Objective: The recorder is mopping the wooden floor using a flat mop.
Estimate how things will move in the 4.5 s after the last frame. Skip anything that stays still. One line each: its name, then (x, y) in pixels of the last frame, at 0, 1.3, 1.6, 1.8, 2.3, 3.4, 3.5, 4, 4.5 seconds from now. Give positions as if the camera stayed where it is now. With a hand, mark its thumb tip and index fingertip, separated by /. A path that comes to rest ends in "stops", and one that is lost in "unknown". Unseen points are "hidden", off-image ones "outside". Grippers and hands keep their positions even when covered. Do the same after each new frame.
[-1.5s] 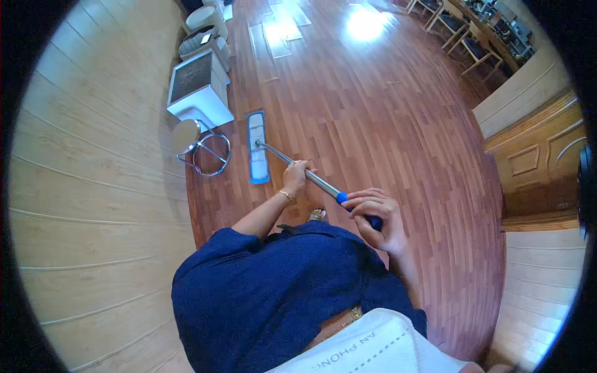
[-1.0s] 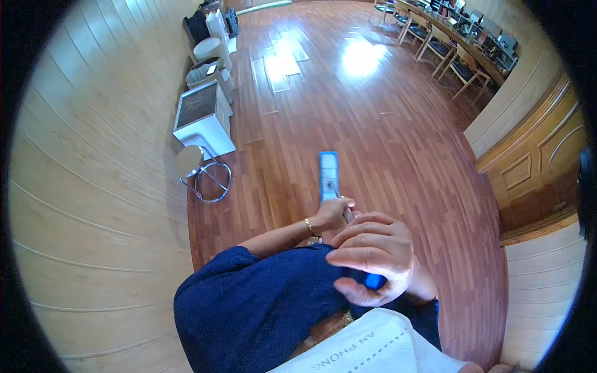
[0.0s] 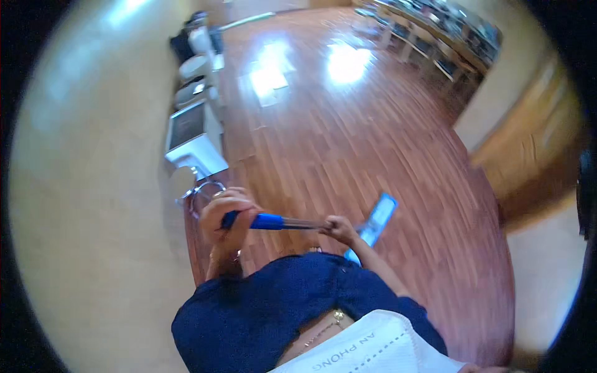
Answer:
flat mop with blue head and metal pole: (315, 225) (425, 287) (418, 315) (410, 315) (438, 306) (419, 231) (404, 232) (376, 233) (428, 221)
left hand: (254, 211)/(245, 203) (424, 257)/(430, 250) (432, 274)/(447, 275) (434, 280)/(436, 279) (468, 271)/(468, 268) (449, 306)/(444, 295) (444, 319)/(438, 304) (433, 300)/(428, 291) (449, 267)/(449, 261)
right hand: (318, 231)/(329, 230) (409, 292)/(411, 293) (400, 314)/(401, 317) (394, 318)/(390, 324) (417, 311)/(415, 315) (382, 230)/(391, 227) (365, 233)/(373, 227) (345, 232)/(349, 229) (403, 215)/(407, 214)

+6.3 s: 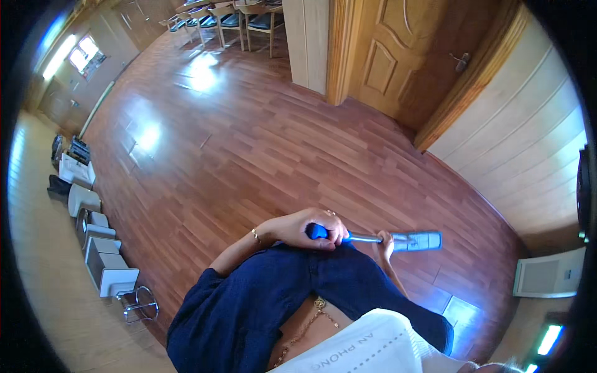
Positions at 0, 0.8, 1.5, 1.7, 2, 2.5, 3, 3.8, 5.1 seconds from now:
flat mop with blue head and metal pole: (373, 240) (293, 175) (233, 178) (219, 203) (209, 250) (238, 301) (245, 248) (324, 198) (258, 268)
left hand: (334, 251)/(331, 245) (297, 205)/(293, 201) (254, 209)/(250, 210) (244, 235)/(240, 236) (232, 300)/(231, 300) (251, 350)/(257, 348) (245, 299)/(246, 299) (283, 217)/(285, 217) (259, 343)/(244, 339)
right hand: (373, 237)/(377, 240) (279, 183)/(281, 162) (238, 210)/(238, 201) (231, 230)/(229, 222) (230, 270)/(220, 267) (242, 293)/(239, 287) (248, 242)/(248, 236) (325, 197)/(331, 195) (261, 252)/(264, 247)

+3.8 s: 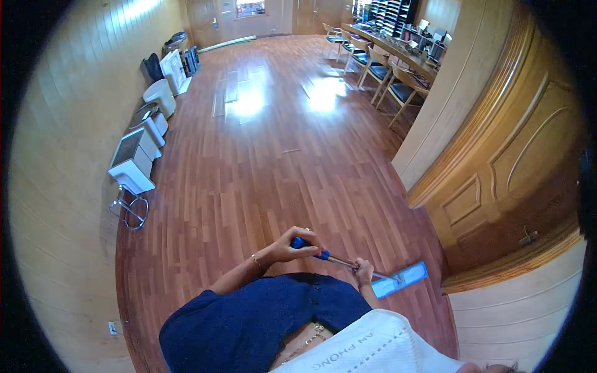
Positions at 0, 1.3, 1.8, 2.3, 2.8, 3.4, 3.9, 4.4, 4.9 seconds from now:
flat mop with blue head and metal pole: (351, 265) (262, 271) (257, 295) (324, 342) outside outside (291, 363) (217, 319) (196, 311)
left hand: (316, 252)/(318, 253) (218, 321)/(210, 308) outside/(229, 363) outside outside outside outside outside (105, 359)/(109, 342)
right hand: (349, 266)/(355, 267) (268, 263)/(273, 262) (258, 279)/(265, 283) (323, 317)/(327, 320) (350, 366)/(351, 369) outside (300, 337)/(304, 342) (231, 303)/(233, 301) (213, 299)/(216, 299)

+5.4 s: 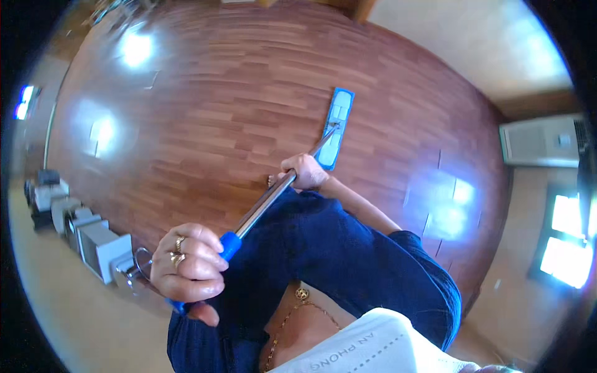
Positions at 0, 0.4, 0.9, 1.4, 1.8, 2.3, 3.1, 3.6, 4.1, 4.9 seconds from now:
flat mop with blue head and metal pole: (287, 180) (361, 206) (357, 237) (308, 230) (242, 218) (257, 232) (240, 181) (190, 214) (202, 251) (210, 240)
left hand: (222, 326)/(216, 289) (308, 277)/(312, 257) (321, 267)/(328, 260) (271, 325)/(266, 317) (280, 362)/(265, 345) (350, 239)/(343, 225) (297, 161)/(288, 163) (231, 178)/(226, 185) (209, 225)/(210, 233) (270, 202)/(266, 204)
right hand: (281, 178)/(288, 175) (345, 197)/(353, 199) (351, 230)/(354, 225) (310, 205)/(317, 206) (267, 214)/(251, 190) (355, 312)/(363, 304) (357, 261)/(355, 233) (256, 258)/(250, 245) (223, 266)/(214, 264) (305, 337)/(289, 301)

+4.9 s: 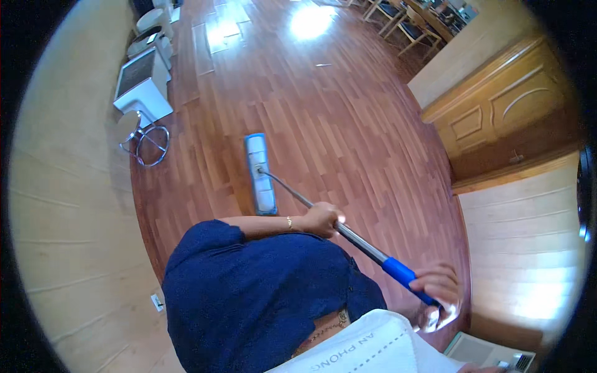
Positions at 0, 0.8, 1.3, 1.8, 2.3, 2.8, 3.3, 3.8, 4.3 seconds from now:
flat mop with blue head and metal pole: (307, 202) (369, 231) (342, 151) (270, 136) (254, 208) (229, 244) (242, 239) (327, 233) (380, 285)
left hand: (339, 229)/(334, 227) (370, 272)/(371, 269) (349, 181)/(349, 177) (284, 159)/(283, 154) (262, 198)/(249, 202) (227, 234)/(225, 232) (234, 228)/(234, 228) (317, 219)/(317, 217) (368, 268)/(370, 266)
right hand: (431, 314)/(428, 288) (416, 342)/(413, 335) (371, 224)/(375, 220) (306, 201)/(308, 191) (310, 240)/(305, 231) (279, 279)/(272, 272) (314, 279)/(309, 274) (369, 330)/(373, 313) outside/(399, 364)

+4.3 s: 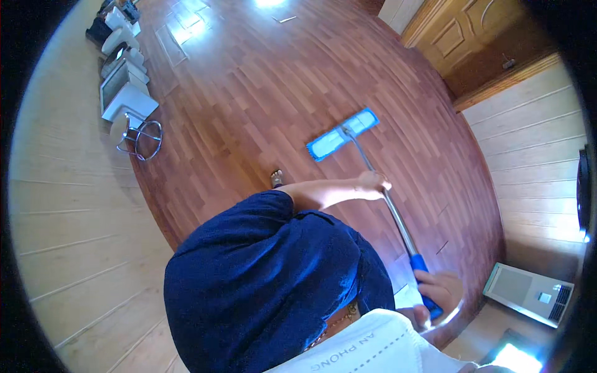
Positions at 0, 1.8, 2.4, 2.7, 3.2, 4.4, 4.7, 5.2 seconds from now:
flat mop with blue head and metal pole: (389, 201) (227, 280) (224, 274) (197, 287) (211, 295) (380, 302) (378, 305) (374, 267)
left hand: (379, 194)/(381, 192) (236, 248)/(234, 254) (244, 223)/(242, 225) (216, 277)/(194, 252) outside (367, 337)/(389, 322) (362, 333)/(372, 333) (337, 331)/(342, 331)
right hand: (409, 310)/(422, 289) (297, 345)/(285, 331) outside (205, 325)/(192, 312) (228, 257)/(228, 253) (366, 281)/(370, 283) (372, 285)/(377, 284) (371, 240)/(373, 236)

